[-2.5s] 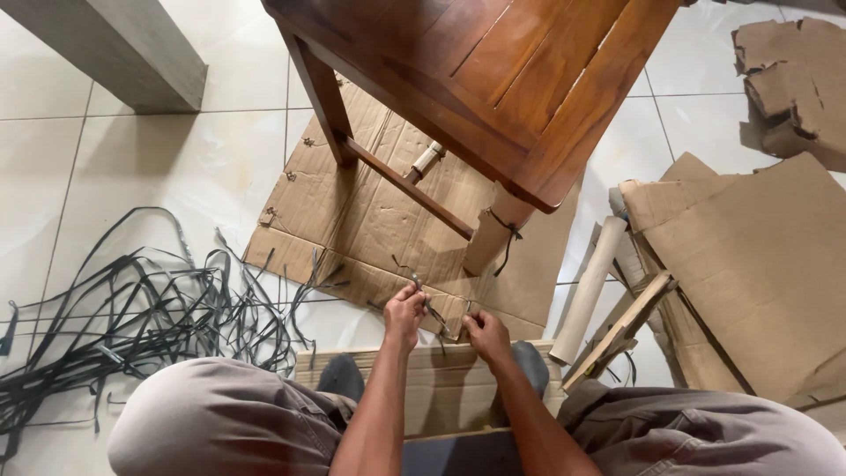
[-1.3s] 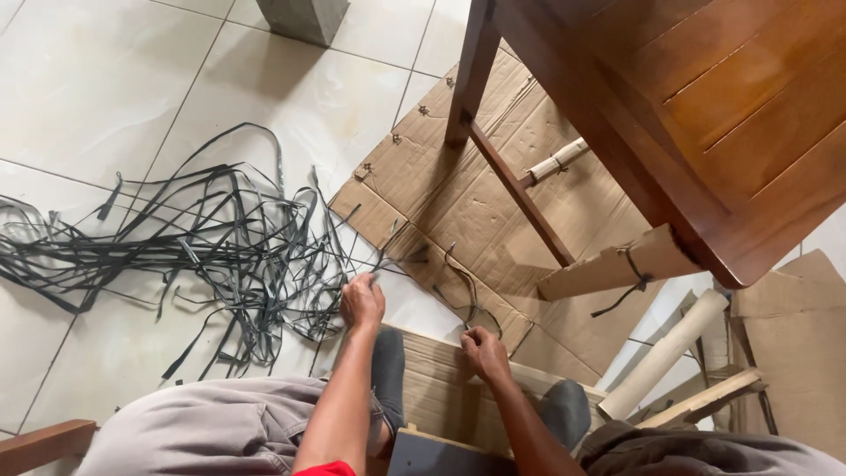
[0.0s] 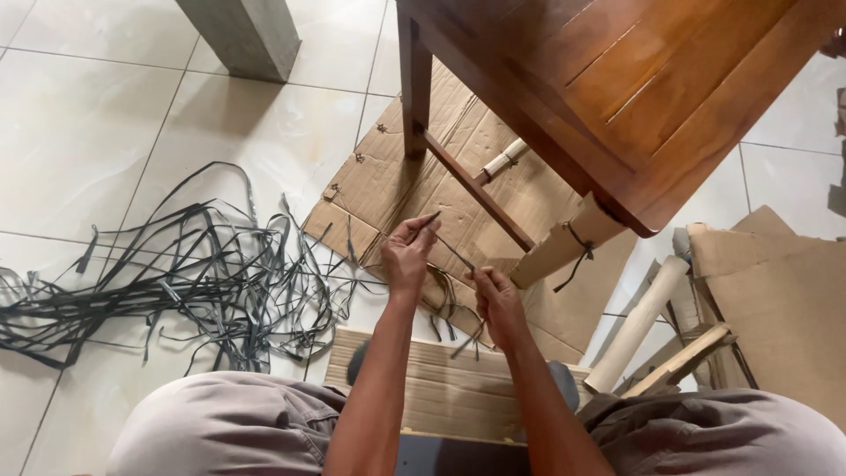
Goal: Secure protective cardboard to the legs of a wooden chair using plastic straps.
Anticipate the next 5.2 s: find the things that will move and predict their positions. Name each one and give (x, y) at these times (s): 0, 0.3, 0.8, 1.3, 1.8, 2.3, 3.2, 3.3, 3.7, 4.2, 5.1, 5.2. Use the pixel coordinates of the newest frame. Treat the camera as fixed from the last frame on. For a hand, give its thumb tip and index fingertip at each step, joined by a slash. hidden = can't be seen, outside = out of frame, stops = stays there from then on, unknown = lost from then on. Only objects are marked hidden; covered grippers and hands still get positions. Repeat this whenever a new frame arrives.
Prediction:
black plastic strap: (453, 251) (520, 274) (563, 263) (552, 264) (527, 249) (543, 289) (542, 275) stops
left hand: (439, 226)/(435, 219) (487, 241)/(487, 232) (542, 265)/(549, 249) (538, 258)/(541, 255) (517, 251)/(513, 254) (545, 284)/(538, 278) (539, 294)/(540, 289) (536, 296)/(539, 290) (532, 293)/(533, 288) (539, 274)/(540, 277) (543, 291)/(544, 277) (541, 292)/(543, 282)
right hand: (478, 270)/(469, 277) (552, 308)/(548, 314) (583, 273)/(580, 269) (559, 280)/(559, 261) (574, 278)/(576, 267) (560, 298)/(558, 297) (547, 283)/(552, 283) (541, 280)/(551, 284) (544, 283)/(551, 286) (550, 283)/(551, 284) stops

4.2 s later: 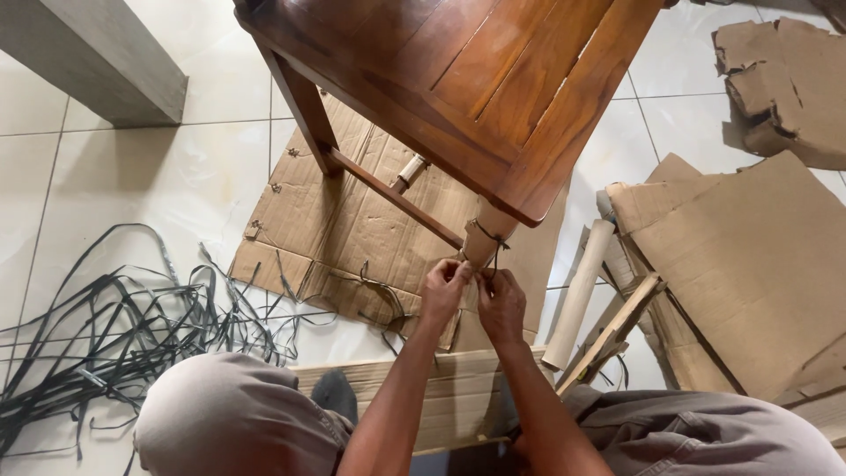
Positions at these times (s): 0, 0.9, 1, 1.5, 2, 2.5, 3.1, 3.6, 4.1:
left hand: (467, 268)/(469, 271) (475, 284)/(473, 269) (473, 285)/(473, 275) (467, 276)/(466, 272) (470, 279)/(471, 274) (473, 286)/(478, 279) (472, 282)/(476, 272) (486, 287)/(484, 279) (481, 292)/(482, 287)
right hand: (477, 276)/(478, 276) (478, 280)/(477, 276) (478, 280)/(477, 276) (491, 281)/(493, 278) (493, 283)/(496, 276) (492, 280)/(485, 282) (502, 273)/(491, 273) (487, 292)/(486, 290) (484, 279)/(487, 281)

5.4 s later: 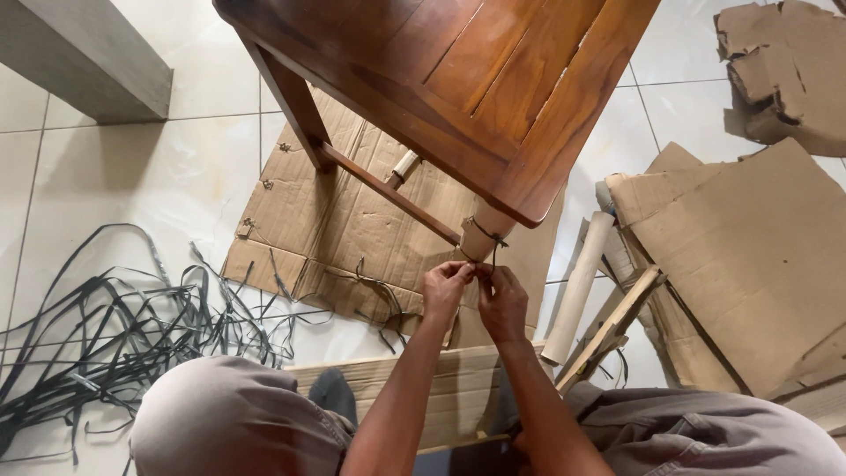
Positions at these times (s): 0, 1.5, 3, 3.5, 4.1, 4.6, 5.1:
black plastic strap: hidden hidden hidden (454, 326) (440, 317) (367, 328) (362, 329)
left hand: (473, 268)/(471, 266) (473, 275)/(472, 267) (459, 265)/(460, 263) (419, 276)/(422, 275) (357, 328)/(359, 323) (318, 342)/(319, 335) (293, 335)/(291, 320)
right hand: (481, 276)/(477, 271) (479, 277)/(478, 273) (486, 282)/(484, 291) (459, 325)/(459, 323) (435, 338)/(432, 324) (381, 348)/(378, 339) (387, 345)/(384, 339)

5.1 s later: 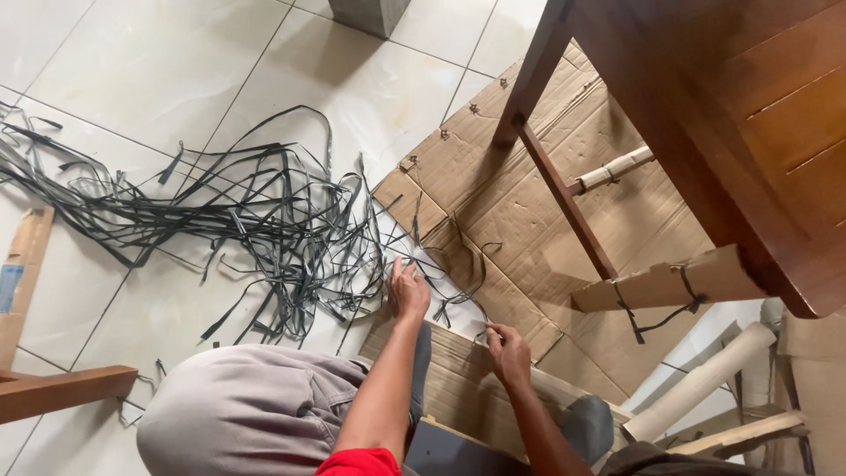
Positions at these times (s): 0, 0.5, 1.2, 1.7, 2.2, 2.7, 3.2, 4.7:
black plastic strap: (473, 307) (475, 311) (515, 306) (550, 312) (574, 343) (580, 333) (572, 336) (584, 344)
left hand: (416, 279)/(418, 266) (422, 278)/(418, 269) (520, 320)/(517, 303) (536, 335)/(535, 328) (567, 321)/(565, 316) (572, 318)/(581, 321) (588, 313)/(592, 311) (584, 348)/(583, 346)
right hand: (490, 333)/(487, 326) (491, 328)/(486, 321) (538, 286)/(522, 289) (565, 315)/(551, 313) (595, 352)/(588, 354) (628, 338)/(627, 340) (616, 344)/(620, 346) (593, 358)/(592, 354)

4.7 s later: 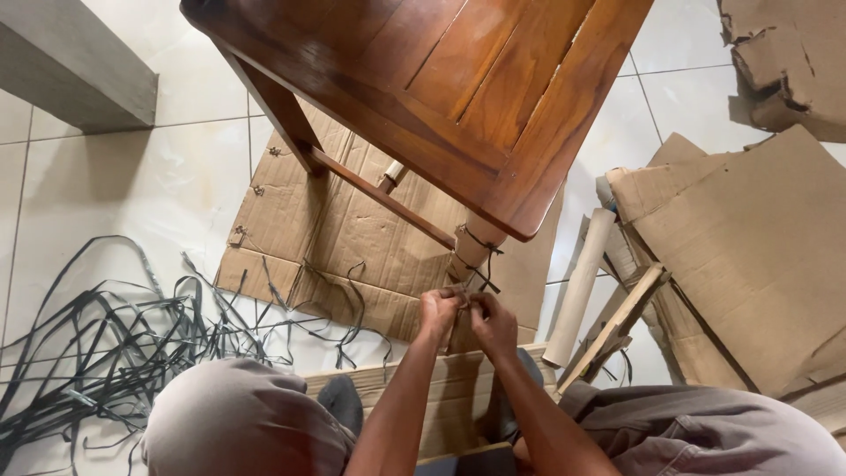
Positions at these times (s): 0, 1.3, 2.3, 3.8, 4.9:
left hand: (468, 298)/(469, 296) (450, 286)/(452, 286) (447, 295)/(446, 289) (467, 299)/(467, 297) (461, 304)/(466, 295)
right hand: (473, 306)/(471, 303) (462, 291)/(462, 293) (463, 296)/(464, 294) (468, 301)/(468, 305) (470, 287)/(475, 302)

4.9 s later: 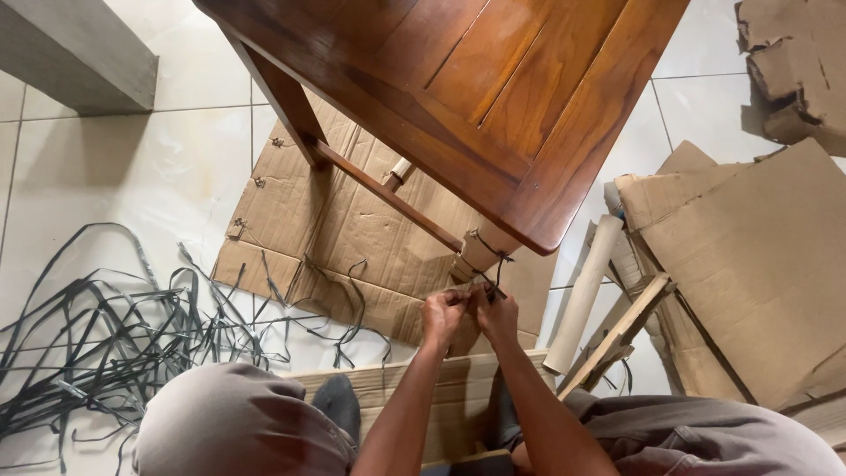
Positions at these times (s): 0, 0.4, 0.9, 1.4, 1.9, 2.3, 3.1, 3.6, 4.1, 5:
left hand: (463, 303)/(469, 294) (459, 303)/(465, 295) (462, 288)/(460, 288) (465, 281)/(464, 285) (462, 286)/(466, 286) (461, 282)/(466, 284) (466, 283)/(465, 282) (461, 278)/(459, 278) (461, 282)/(458, 279) (465, 286)/(463, 283)
right hand: (475, 287)/(478, 302) (473, 293)/(472, 290) (474, 291)/(472, 288) (473, 290)/(472, 289) (474, 286)/(474, 286) (474, 283)/(476, 288) (472, 291)/(474, 287) (470, 295)/(468, 287) (469, 293)/(470, 288) (473, 282)/(478, 290)

